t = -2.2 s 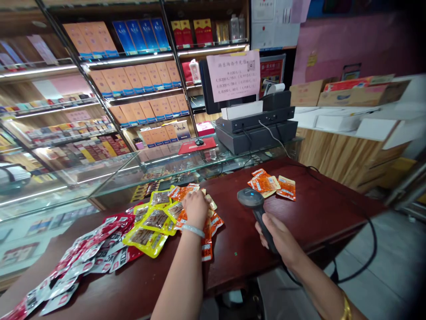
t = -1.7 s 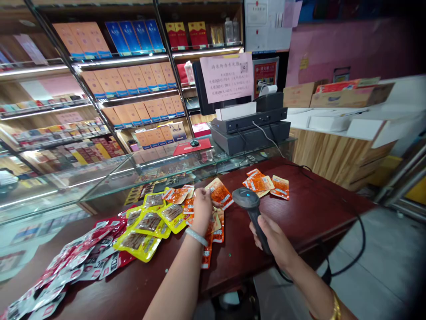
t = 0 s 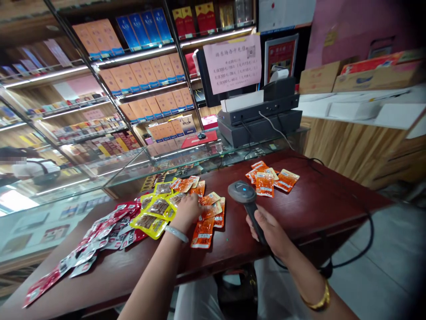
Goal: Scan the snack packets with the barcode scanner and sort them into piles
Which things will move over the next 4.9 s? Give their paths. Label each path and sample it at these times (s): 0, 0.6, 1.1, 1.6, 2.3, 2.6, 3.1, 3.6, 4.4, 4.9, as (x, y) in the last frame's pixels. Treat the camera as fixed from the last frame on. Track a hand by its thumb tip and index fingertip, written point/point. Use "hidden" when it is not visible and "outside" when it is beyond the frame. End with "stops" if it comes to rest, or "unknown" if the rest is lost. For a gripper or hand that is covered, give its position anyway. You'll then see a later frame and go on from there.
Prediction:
black handheld barcode scanner: (248, 202) (253, 199) (263, 196) (255, 199) (252, 204) stops
orange snack packet: (210, 205) (222, 188) (239, 176) stops
orange snack packet: hidden hidden hidden (208, 220) (224, 194) (228, 187) (259, 181) (259, 181) (259, 181) hidden
orange snack packet: (202, 234) (202, 234) (202, 234) (202, 234) (202, 234) (202, 234) (208, 238) (214, 229) (225, 186) (261, 185)
left hand: (206, 206)/(198, 202) (221, 195)/(214, 191) (243, 188)/(240, 180) (207, 218)/(200, 210) (224, 199)/(217, 194) (227, 195)/(222, 190) (220, 210)/(209, 204) (221, 201)/(217, 197) (221, 182)/(223, 182) (229, 175)/(229, 171)
right hand: (254, 210)/(249, 219) (260, 206)/(253, 215) (269, 203)/(262, 214) (261, 206)/(256, 215) (259, 212)/(255, 222) (262, 211)/(257, 223) (260, 212)/(254, 218) (261, 211)/(255, 219) (260, 214)/(255, 224) (260, 214)/(255, 223)

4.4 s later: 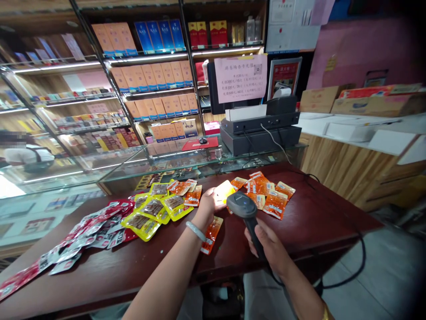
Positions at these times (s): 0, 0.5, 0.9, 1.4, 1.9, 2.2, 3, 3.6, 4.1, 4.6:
black handheld barcode scanner: (248, 214) (249, 215) (248, 216) (235, 226) (230, 222) (225, 215) (230, 213) (220, 202) (225, 199) (224, 200)
orange snack packet: (223, 193) (258, 195) (258, 195) (258, 195) (258, 195) (258, 195) hidden hidden hidden hidden
orange snack packet: (212, 234) (212, 234) (208, 235) (198, 212) (202, 209) (210, 211) (281, 209) stops
orange snack packet: (193, 196) (193, 196) (193, 196) (193, 196) (193, 196) (193, 196) (194, 194) (200, 192) (206, 192) (237, 201)
left hand: (219, 188)/(221, 188) (227, 182)/(228, 179) (212, 231)/(198, 226) (203, 213)/(198, 208) (204, 212)/(202, 206) (210, 212)/(209, 209) (204, 199)/(202, 194) (198, 199)/(192, 194) (204, 197)/(199, 194) (211, 197)/(207, 185)
right hand: (256, 225)/(250, 235) (256, 225)/(250, 234) (255, 225)/(249, 232) (244, 237)/(239, 246) (236, 232)/(230, 236) (232, 221)/(230, 232) (237, 220)/(236, 232) (227, 203)/(224, 216) (230, 204)/(226, 215) (227, 207)/(224, 217)

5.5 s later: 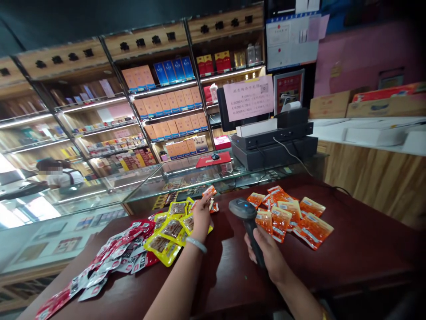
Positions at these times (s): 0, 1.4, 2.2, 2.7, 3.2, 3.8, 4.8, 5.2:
black handheld barcode scanner: (248, 220) (245, 222) (245, 221) (246, 220) (249, 220) (242, 222) (251, 225) (249, 229)
orange snack packet: (209, 195) (283, 228) stops
orange snack packet: hidden hidden (218, 212) (219, 208) (261, 225) stops
orange snack packet: hidden hidden hidden hidden (209, 206) (210, 196) (254, 183) (254, 183)
right hand: (253, 229)/(250, 240) (251, 230)/(248, 242) (252, 229)/(249, 240) (253, 228)/(249, 242) (255, 228)/(251, 243) (249, 226)/(248, 242) (257, 235)/(252, 243) (256, 239)/(253, 251)

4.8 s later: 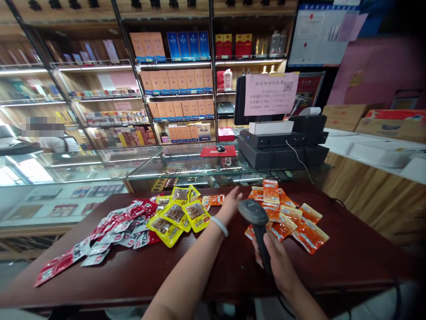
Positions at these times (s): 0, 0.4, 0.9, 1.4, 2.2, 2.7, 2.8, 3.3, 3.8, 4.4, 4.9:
orange snack packet: (215, 200) (218, 200) (230, 199) (230, 196) (261, 202) (261, 202) (261, 202) (261, 202) (261, 202) hidden hidden
orange snack packet: hidden hidden hidden hidden (207, 205) (207, 205) (207, 205) (207, 205) (206, 209) (223, 194) (230, 194)

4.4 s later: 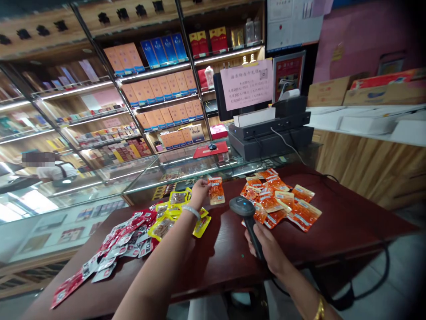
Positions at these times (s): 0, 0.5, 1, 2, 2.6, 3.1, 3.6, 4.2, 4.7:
black handheld barcode scanner: (247, 217) (248, 215) (251, 213) (236, 198) (230, 200) (232, 199) (230, 202) stops
orange snack packet: (216, 190) (222, 189) (261, 184) (261, 184) hidden hidden hidden hidden hidden
yellow snack packet: hidden hidden (199, 204) (206, 202) (211, 199) (213, 200) (213, 199) (217, 198) (217, 198)
left hand: (211, 183)/(208, 185) (218, 182)/(213, 186) (243, 180)/(240, 178) (205, 204)/(200, 196) (213, 198)/(210, 195) (214, 198)/(211, 194) (214, 198)/(211, 195) (204, 211)/(201, 200) (203, 219)/(196, 212)
right hand: (254, 223)/(249, 232) (255, 224)/(249, 231) (259, 221)/(252, 230) (242, 202)/(242, 213) (235, 206)/(235, 214) (236, 205)/(237, 212) (234, 207)/(236, 215) stops

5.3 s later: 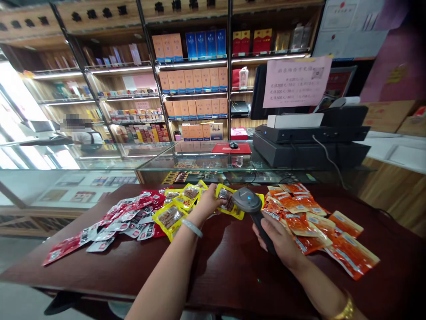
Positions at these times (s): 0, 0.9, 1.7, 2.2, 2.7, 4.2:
black handheld barcode scanner: (253, 209) (252, 211) (255, 208) (256, 207) (255, 207) (237, 198)
yellow snack packet: (230, 202) (246, 212) (246, 212) (246, 212) (246, 212) hidden
yellow snack packet: (208, 204) (208, 204) (219, 202) (229, 198) hidden (251, 201)
yellow snack packet: (191, 192) (191, 192) (191, 192) (191, 192) (191, 192) (203, 189)
left hand: (225, 202)/(220, 191) (229, 205)/(227, 192) (216, 207)/(209, 201) (225, 202)/(222, 198) unknown
right hand: (260, 219)/(256, 226) (258, 219)/(254, 224) (261, 218)/(255, 219) (263, 217)/(257, 221) (261, 216)/(258, 223) (243, 202)/(241, 213)

